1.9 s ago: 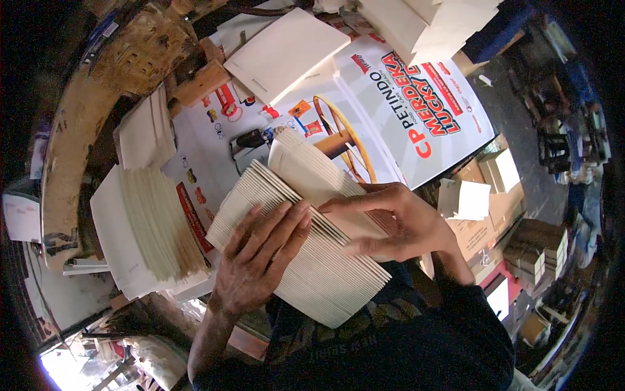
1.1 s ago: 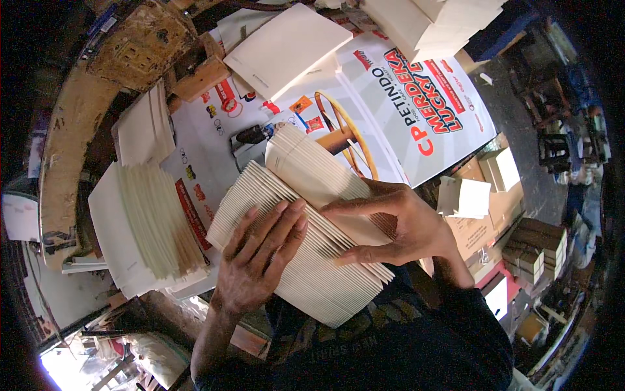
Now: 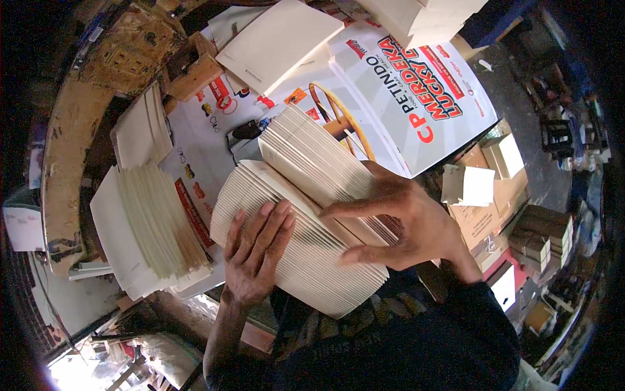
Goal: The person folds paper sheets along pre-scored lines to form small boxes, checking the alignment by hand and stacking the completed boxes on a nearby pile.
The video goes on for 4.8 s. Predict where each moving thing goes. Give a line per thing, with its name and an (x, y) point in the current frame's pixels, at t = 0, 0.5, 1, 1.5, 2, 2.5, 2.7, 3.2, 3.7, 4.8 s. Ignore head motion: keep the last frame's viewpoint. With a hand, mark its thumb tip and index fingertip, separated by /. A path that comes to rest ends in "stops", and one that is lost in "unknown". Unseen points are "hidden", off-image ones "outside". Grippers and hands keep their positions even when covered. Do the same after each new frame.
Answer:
thick stack of folded cream paper sheets: (308, 215) (307, 215) (306, 211) (303, 209) (303, 208) (305, 204) (304, 203) (306, 202) (301, 206) (303, 211)
left hand: (284, 239)/(291, 217) (284, 242)/(290, 223) (284, 241)/(292, 223) (281, 241)/(283, 229) (281, 243)/(281, 232) (284, 242)/(286, 232) (284, 240)/(285, 229) (282, 240)/(287, 228) (279, 245)/(281, 229) (285, 244)/(286, 224)
right hand: (350, 249)/(332, 209) (350, 244)/(330, 206) (355, 263)/(335, 219) (358, 257)/(337, 229) (355, 257)/(332, 225) (354, 268)/(334, 227) (359, 252)/(331, 228) (354, 275)/(338, 232) (356, 253)/(339, 248) (342, 282)/(338, 249)

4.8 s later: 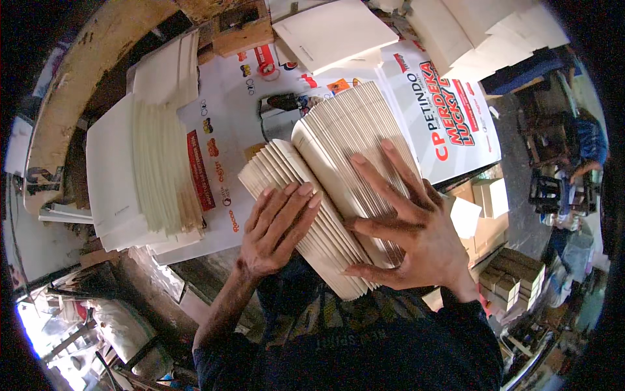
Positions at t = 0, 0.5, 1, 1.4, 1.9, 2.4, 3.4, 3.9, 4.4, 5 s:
thick stack of folded cream paper sheets: (337, 186) (338, 183) (345, 178) (350, 156) (360, 164) (379, 167) (313, 134) (299, 148) (299, 155) (304, 154)
thin stack of folded cream paper sheets: hidden hidden hidden (299, 231) (229, 166) (286, 82) stops
left hand: (304, 218)/(315, 195) (303, 215)/(317, 193) (300, 216)/(317, 192) (292, 220)/(300, 213) (225, 139)/(193, 125) (302, 147)/(299, 138) (284, 192)/(265, 160) (293, 197)/(278, 169) (278, 198)/(250, 173) unknown
right hand: (362, 263)/(366, 229) (359, 257)/(355, 233) (355, 262)/(360, 233) (377, 231)/(381, 134) (379, 209)/(430, 121) (411, 189)/(437, 137) (386, 206)/(396, 122) outside unknown

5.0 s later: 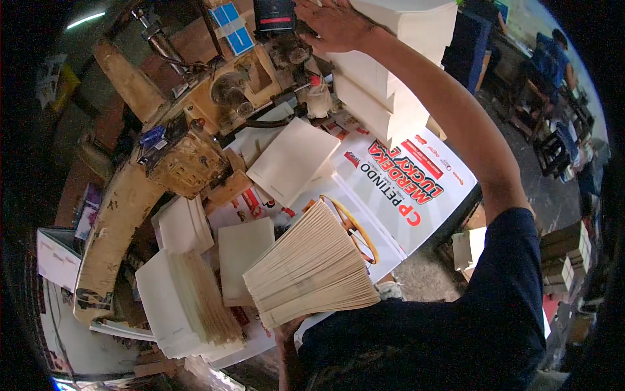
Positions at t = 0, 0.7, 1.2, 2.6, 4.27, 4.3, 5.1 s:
thick stack of folded cream paper sheets: (311, 264) (311, 264) (307, 268) (287, 263) (369, 272) (368, 270) (393, 237)
right hand: (306, 33)/(300, 5) (362, 150)/(347, 128) (363, 254)/(350, 226) (337, 301)/(343, 238) (405, 270)/(400, 222) (408, 256)/(403, 222) (441, 287)/(418, 276)

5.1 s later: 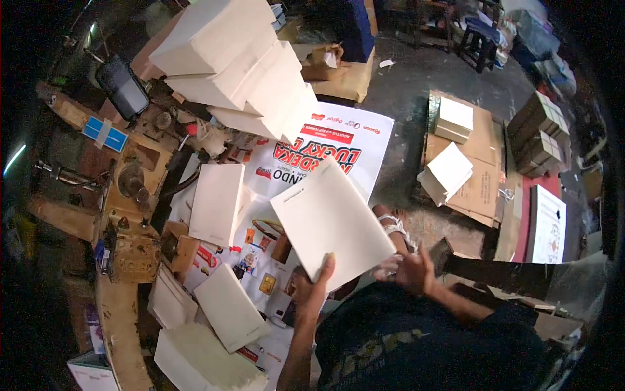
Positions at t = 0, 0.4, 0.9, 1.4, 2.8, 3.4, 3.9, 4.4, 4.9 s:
thick stack of folded cream paper sheets: (332, 223) (355, 154) (351, 139) (362, 165) (321, 147) stops
left hand: (332, 254)/(320, 253) (361, 185)/(346, 180) (341, 162)/(352, 180) (374, 218)/(382, 213) (308, 290)/(300, 289) (317, 294)/(305, 298) (320, 294)/(311, 297) (315, 294)/(305, 299) (322, 294)/(311, 299)
right hand: (408, 241)/(382, 242) (403, 166)/(389, 170) (398, 145)/(384, 150) (396, 194)/(388, 194) (294, 76)/(301, 47) (170, 103)/(154, 97) (165, 105)/(149, 98) (173, 99)/(156, 89) (186, 159)/(170, 150)

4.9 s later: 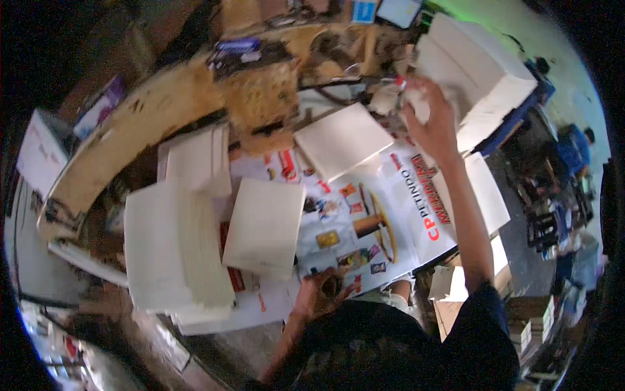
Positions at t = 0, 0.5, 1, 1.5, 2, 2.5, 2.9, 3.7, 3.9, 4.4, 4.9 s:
thin stack of folded cream paper sheets: (265, 227) (273, 225) (328, 256) (402, 218) (422, 225) stops
medium stack of folded cream paper sheets: (196, 159) (196, 159) (196, 159) (196, 159) (196, 159) (192, 152) (197, 149) (203, 173) (220, 225) (314, 296) (318, 276)
left hand: (348, 285)/(335, 281) (259, 227)/(236, 223) (303, 255)/(302, 228) (227, 215)/(226, 201) (204, 163)/(209, 162) (197, 151)/(205, 147) (204, 136)/(209, 135) (229, 185)/(209, 175) (232, 262)/(182, 238) (277, 324)/(285, 288) (273, 297)/(279, 255)
right hand: (407, 99)/(408, 80) (337, 234)/(335, 223) (347, 260)/(347, 227) (425, 221)/(431, 208) (377, 240)/(378, 223) (344, 254)/(343, 245) (349, 254)/(348, 244) (347, 251)/(348, 242) (361, 250)/(387, 214) (342, 318)/(334, 269) (342, 288)/(342, 250)

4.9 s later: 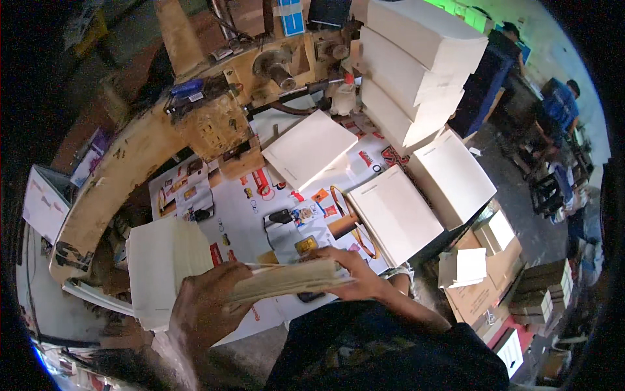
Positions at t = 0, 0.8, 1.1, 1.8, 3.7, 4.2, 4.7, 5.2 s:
medium stack of folded cream paper sheets: (285, 280) (266, 235) (277, 226) (266, 244) (284, 235) (299, 279) stops
left hand: (249, 305)/(247, 265) (258, 254)/(225, 244) (257, 269)/(236, 255) (289, 298)/(232, 254) (280, 255)/(244, 249) (273, 301)/(265, 288) (287, 291)/(269, 271) (287, 297)/(277, 286)
right hand: (316, 289)/(310, 252) (295, 248)/(302, 206) (312, 244)/(318, 212) (330, 261)/(300, 210) (331, 224)/(311, 205) (329, 290)/(323, 224) (321, 279)/(320, 237) (327, 281)/(325, 223)

